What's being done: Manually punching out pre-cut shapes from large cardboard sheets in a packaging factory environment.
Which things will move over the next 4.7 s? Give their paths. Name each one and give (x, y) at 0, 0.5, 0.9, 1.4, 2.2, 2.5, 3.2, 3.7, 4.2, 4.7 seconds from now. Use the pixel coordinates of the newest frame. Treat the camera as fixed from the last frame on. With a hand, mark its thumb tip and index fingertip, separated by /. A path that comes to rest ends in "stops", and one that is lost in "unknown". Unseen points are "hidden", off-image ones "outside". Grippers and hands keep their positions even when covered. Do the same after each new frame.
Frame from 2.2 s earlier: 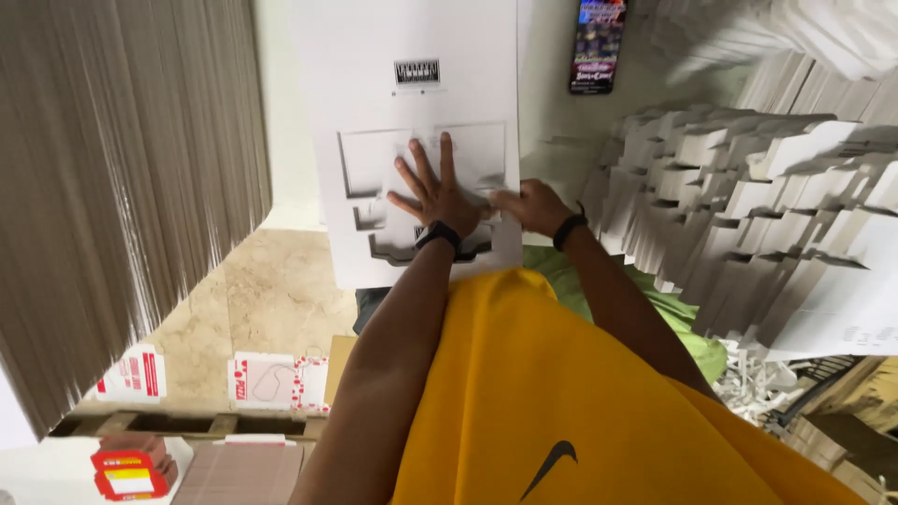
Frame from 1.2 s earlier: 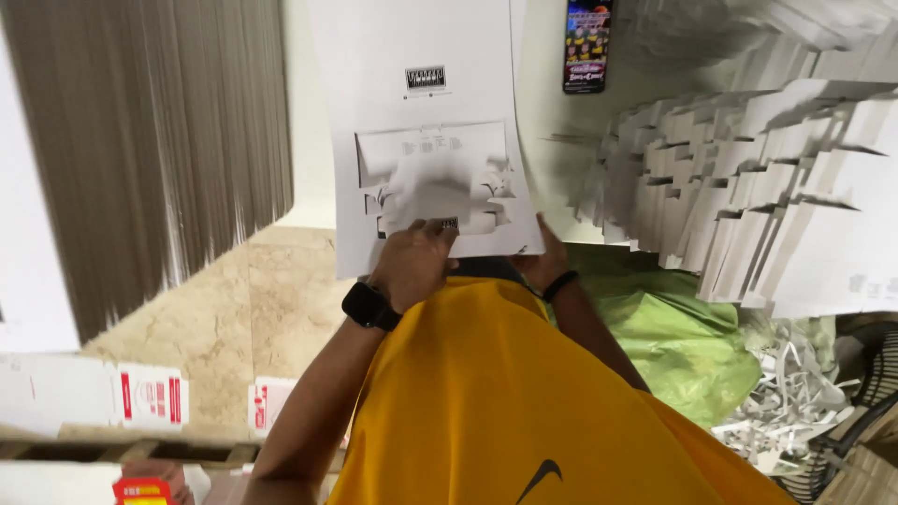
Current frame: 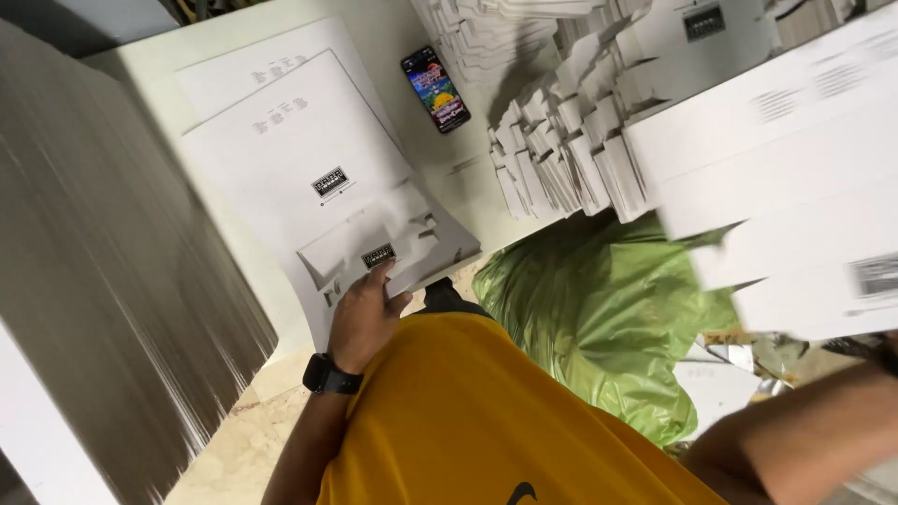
stack of large white die-cut cardboard sheets: (334, 201) (349, 192) (351, 198) (400, 149) (475, 242) (500, 225) (430, 211) (338, 192) (338, 204) (341, 204)
bundle of white cardboard box blanks: (576, 195) (779, 104) (713, 102) stops
left hand: (408, 295)/(393, 260) (423, 303)/(411, 277) (421, 308)/(413, 284) (450, 204)/(430, 165) (535, 410)/(461, 82) outside/(419, 162) (389, 437)/(281, 96) (260, 119)/(264, 105) (314, 274)/(294, 255) (341, 335)/(317, 335)

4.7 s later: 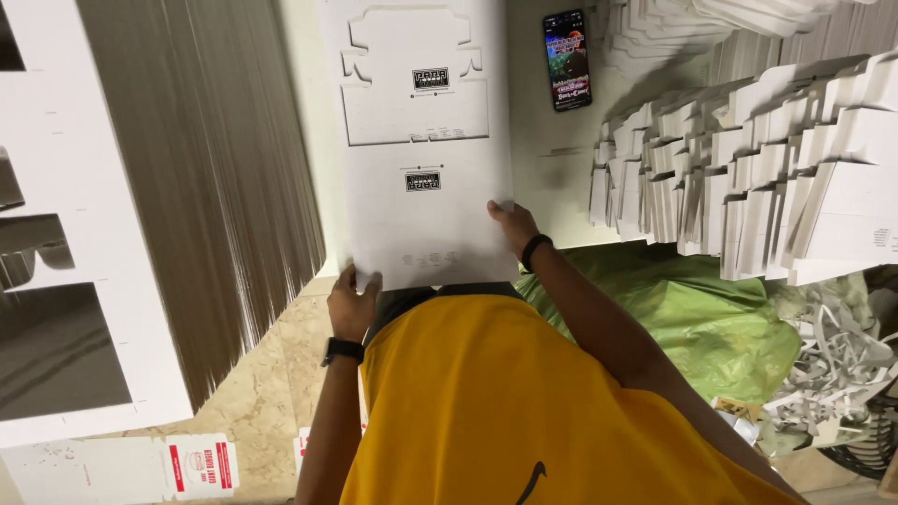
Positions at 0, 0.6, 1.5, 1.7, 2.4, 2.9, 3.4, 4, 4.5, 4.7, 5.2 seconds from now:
stack of large white die-cut cardboard sheets: (421, 149) (425, 150) (424, 151) (425, 152) (426, 157) (425, 150) (421, 155) (422, 156) (428, 156) (429, 157) (433, 165)
left hand: (379, 277)/(356, 268) (390, 292)/(359, 269) (378, 300)/(363, 268) (369, 273)/(361, 270) (385, 241)/(363, 240) (379, 250)/(356, 236) (377, 250)/(358, 249) (378, 262)/(362, 270) (380, 276)/(380, 282) (382, 278)/(389, 270) (388, 295)/(413, 285)
right hand: (487, 202)/(498, 207) (497, 273)/(514, 235) (512, 279)/(517, 234) (521, 275)/(521, 235) (404, 254)/(414, 268) (379, 253)/(400, 260) (375, 255)/(397, 264) (375, 254)/(397, 263) (385, 257)/(409, 266) (394, 255)/(413, 269) (434, 276)/(455, 276)

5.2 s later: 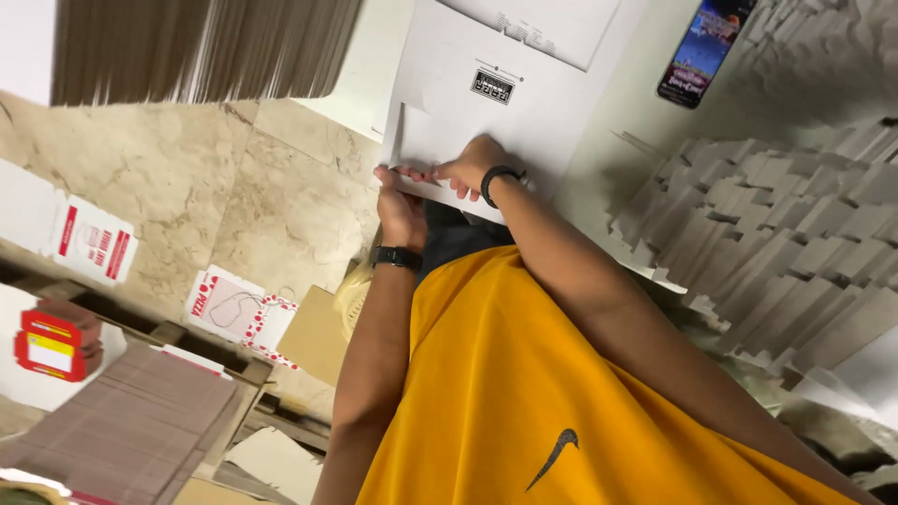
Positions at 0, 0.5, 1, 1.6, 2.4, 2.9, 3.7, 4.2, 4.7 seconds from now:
stack of large white die-cut cardboard sheets: (505, 53) (502, 45) (508, 45) (495, 39) (494, 31) (494, 33) (505, 42) (492, 58) (491, 55)
left hand: (373, 167)/(404, 174) (394, 163)/(419, 183) (391, 149)/(362, 146) (393, 135)/(381, 93) (470, 193)/(531, 121) (489, 178)/(536, 70) (480, 51)/outside (484, 80)/(498, 67) (495, 81)/(500, 60)
right hand: (433, 175)/(453, 189) (430, 168)/(450, 181) (445, 154)/(453, 169) (526, 204)/(503, 211) (515, 181)/(478, 206) (508, 156)/(489, 189) (531, 148)/(550, 150) (540, 154)/(562, 158) (501, 69)/(475, 100)

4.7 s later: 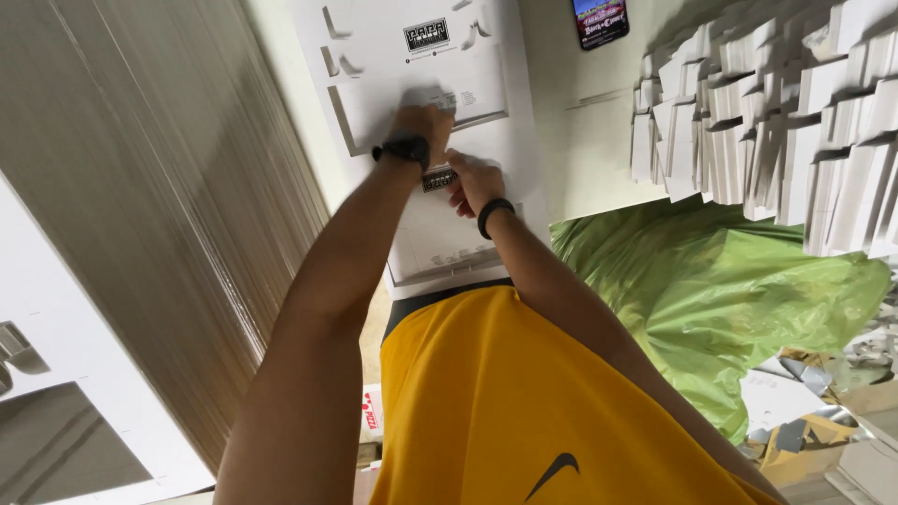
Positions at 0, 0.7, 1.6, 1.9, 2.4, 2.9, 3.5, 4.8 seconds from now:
left hand: (450, 149)/(441, 131) (443, 150)/(432, 141) (442, 164)/(447, 132) (455, 146)/(456, 147) (439, 151)/(446, 126) (498, 165)/(437, 109) (482, 191)/(393, 147) (513, 196)/(422, 152)
right hand: (447, 151)/(447, 185) (436, 163)/(440, 186) (453, 175)/(446, 175) (453, 172)/(442, 171) (455, 177)/(454, 180) (514, 156)/(531, 160) (500, 174)/(524, 184) (525, 185)/(536, 176)

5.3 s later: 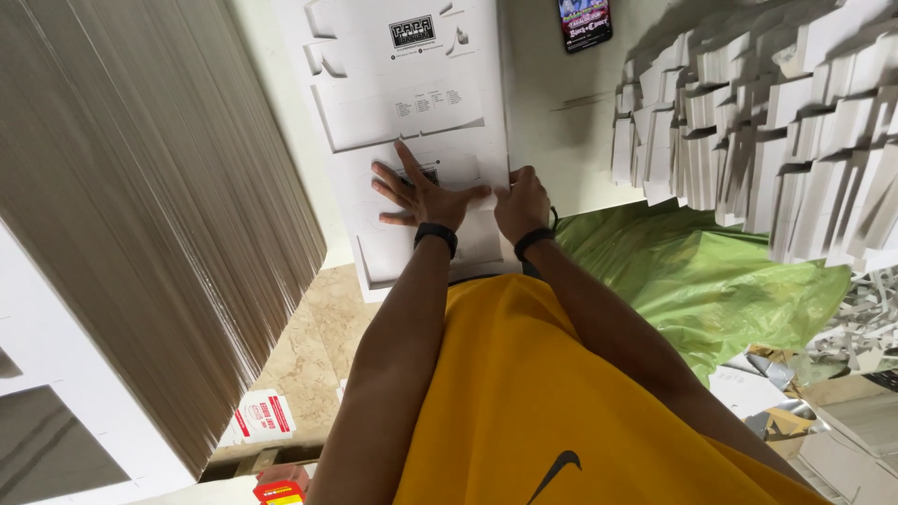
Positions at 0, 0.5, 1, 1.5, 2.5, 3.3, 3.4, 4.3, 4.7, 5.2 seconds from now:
left hand: (490, 189)/(395, 144) (488, 183)/(394, 144) (489, 183)/(394, 144) (471, 183)/(393, 139) (474, 193)/(399, 142) (463, 165)/(396, 142) (463, 166)/(396, 144) (464, 172)/(383, 160) (411, 186)/(358, 166) (353, 171)/(331, 170)
right hand: (497, 188)/(512, 183) (489, 197)/(504, 190) (483, 200)/(504, 216) (477, 203)/(503, 220) (508, 174)/(500, 196) (490, 151)/(480, 174) (489, 146)/(480, 176) (468, 156)/(467, 171) (487, 160)/(491, 162) (496, 159)/(524, 137)

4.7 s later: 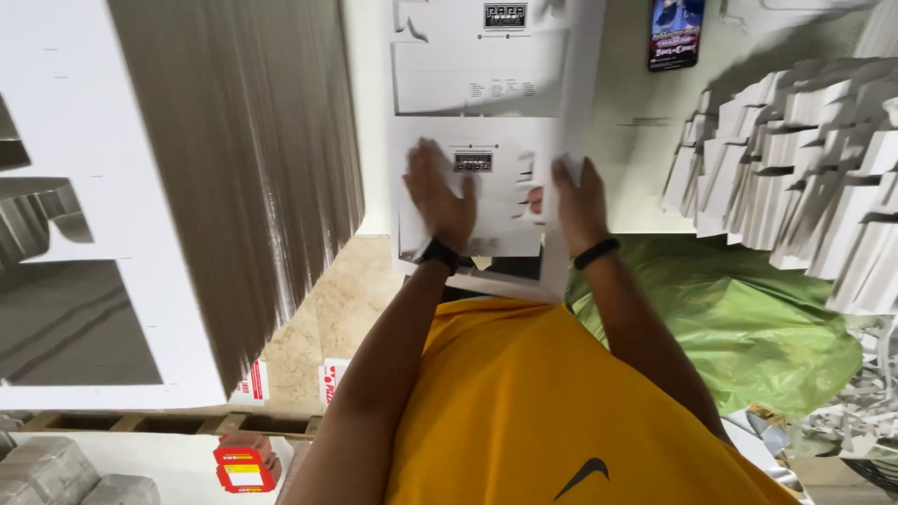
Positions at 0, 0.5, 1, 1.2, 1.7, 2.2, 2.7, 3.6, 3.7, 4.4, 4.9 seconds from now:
left hand: (471, 173)/(427, 141) (423, 144)/(396, 140) (425, 167)/(408, 162) (444, 152)/(444, 104) (470, 152)/(463, 135) (459, 172)/(452, 157) (425, 190)/(397, 155) (423, 169)/(403, 147) (428, 172)/(405, 150) (439, 159)/(426, 146) (429, 163)/(424, 148)
right hand: (557, 161)/(558, 165) (560, 164)/(592, 149) (436, 170)/(443, 196) (446, 166)/(444, 193) (454, 168)/(448, 189) (454, 172)/(449, 182) (442, 163)/(445, 191) (437, 171)/(441, 195) (441, 172)/(442, 196) (453, 163)/(455, 193) (443, 164)/(455, 192)

